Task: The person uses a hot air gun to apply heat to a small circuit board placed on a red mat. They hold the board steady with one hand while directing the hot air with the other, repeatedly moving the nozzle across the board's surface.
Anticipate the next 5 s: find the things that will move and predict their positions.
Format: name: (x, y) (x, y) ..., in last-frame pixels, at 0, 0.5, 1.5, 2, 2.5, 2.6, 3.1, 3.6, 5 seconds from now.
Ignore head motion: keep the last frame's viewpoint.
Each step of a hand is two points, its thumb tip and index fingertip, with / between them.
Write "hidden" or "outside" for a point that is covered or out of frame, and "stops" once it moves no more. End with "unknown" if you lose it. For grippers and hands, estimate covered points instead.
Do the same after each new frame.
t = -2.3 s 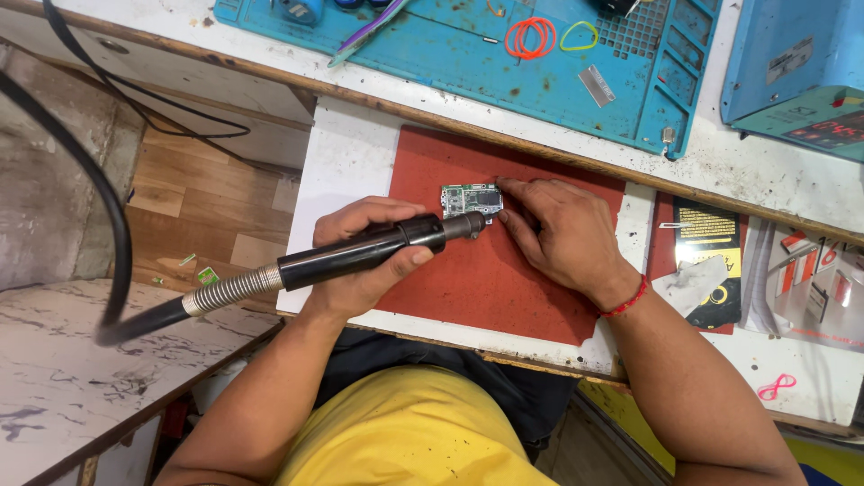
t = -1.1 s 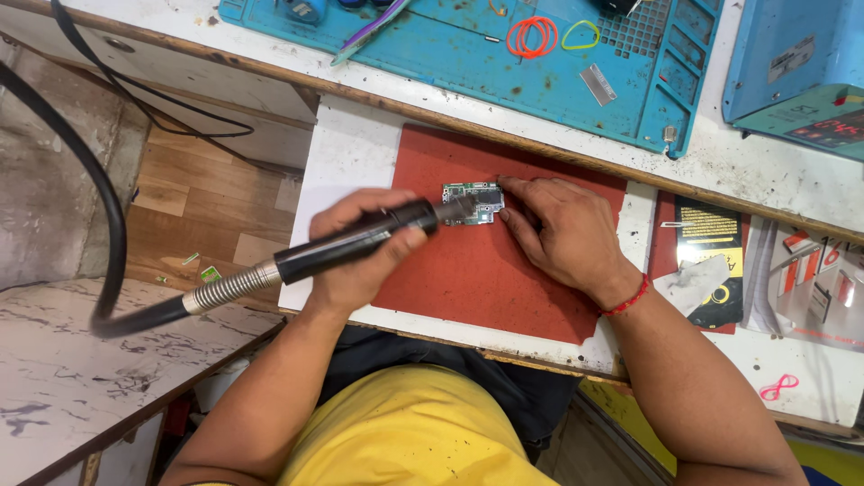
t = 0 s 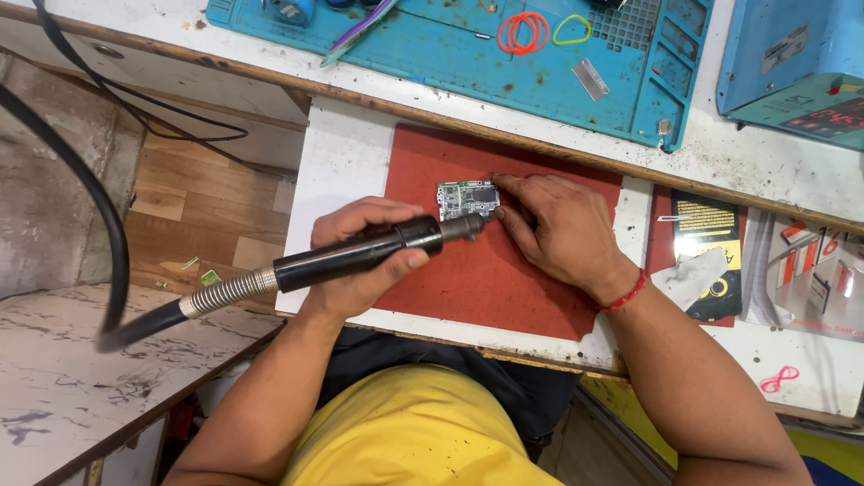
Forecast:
black hot air gun: (355, 254) (350, 246) (344, 240) (345, 240) (348, 241) (356, 254) (342, 241) stops
left hand: (420, 249)/(408, 211) (417, 243)/(407, 210) (415, 239)/(407, 208) (416, 238)/(404, 204) (416, 236)/(403, 204) (421, 248)/(409, 210) (411, 234)/(401, 202) stops

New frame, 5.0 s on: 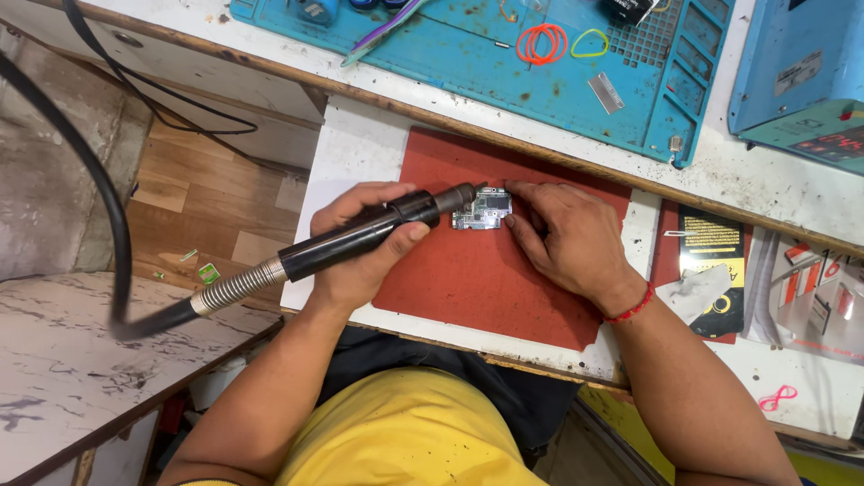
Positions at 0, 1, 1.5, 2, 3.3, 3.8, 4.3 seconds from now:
black hot air gun: (358, 238) (361, 247) (364, 252) (361, 258) (360, 242) stops
left hand: (426, 237)/(415, 201) (425, 241)/(414, 205) (426, 245)/(414, 208) (427, 255)/(417, 216) (427, 248)/(416, 207) stops

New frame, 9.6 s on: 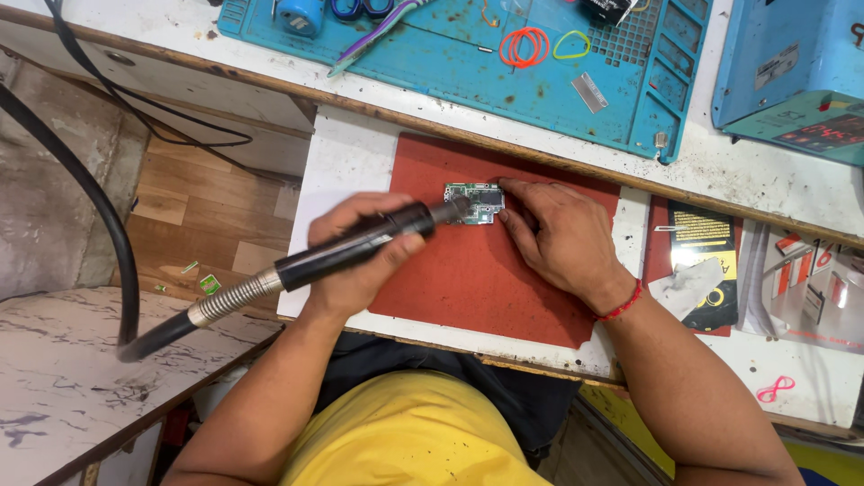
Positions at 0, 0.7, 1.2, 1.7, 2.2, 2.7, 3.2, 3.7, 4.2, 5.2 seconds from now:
black hot air gun: (354, 248) (359, 248) (365, 248) (367, 250) (371, 256) (360, 259) (362, 253) (356, 244) (356, 244) (359, 256)
left hand: (416, 241)/(404, 206) (425, 245)/(409, 207) (426, 247)/(412, 208) (428, 250)/(419, 212) (430, 258)/(422, 215) (422, 253)/(408, 213) (426, 253)/(415, 215) (423, 245)/(410, 206) (424, 249)/(409, 208) (422, 252)/(411, 214)

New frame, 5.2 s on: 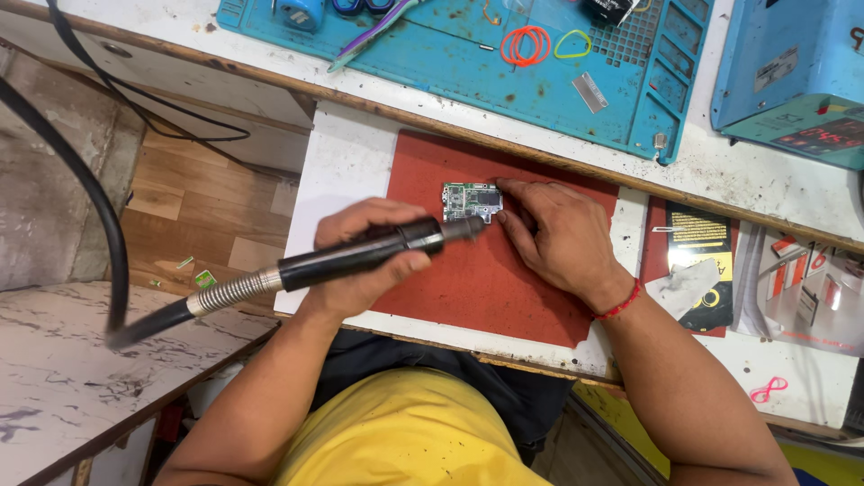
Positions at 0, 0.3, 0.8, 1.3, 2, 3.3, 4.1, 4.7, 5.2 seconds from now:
black hot air gun: (359, 255) (366, 262) (360, 251) (356, 244) (356, 247) (370, 259) (357, 238) (365, 257) (369, 257)

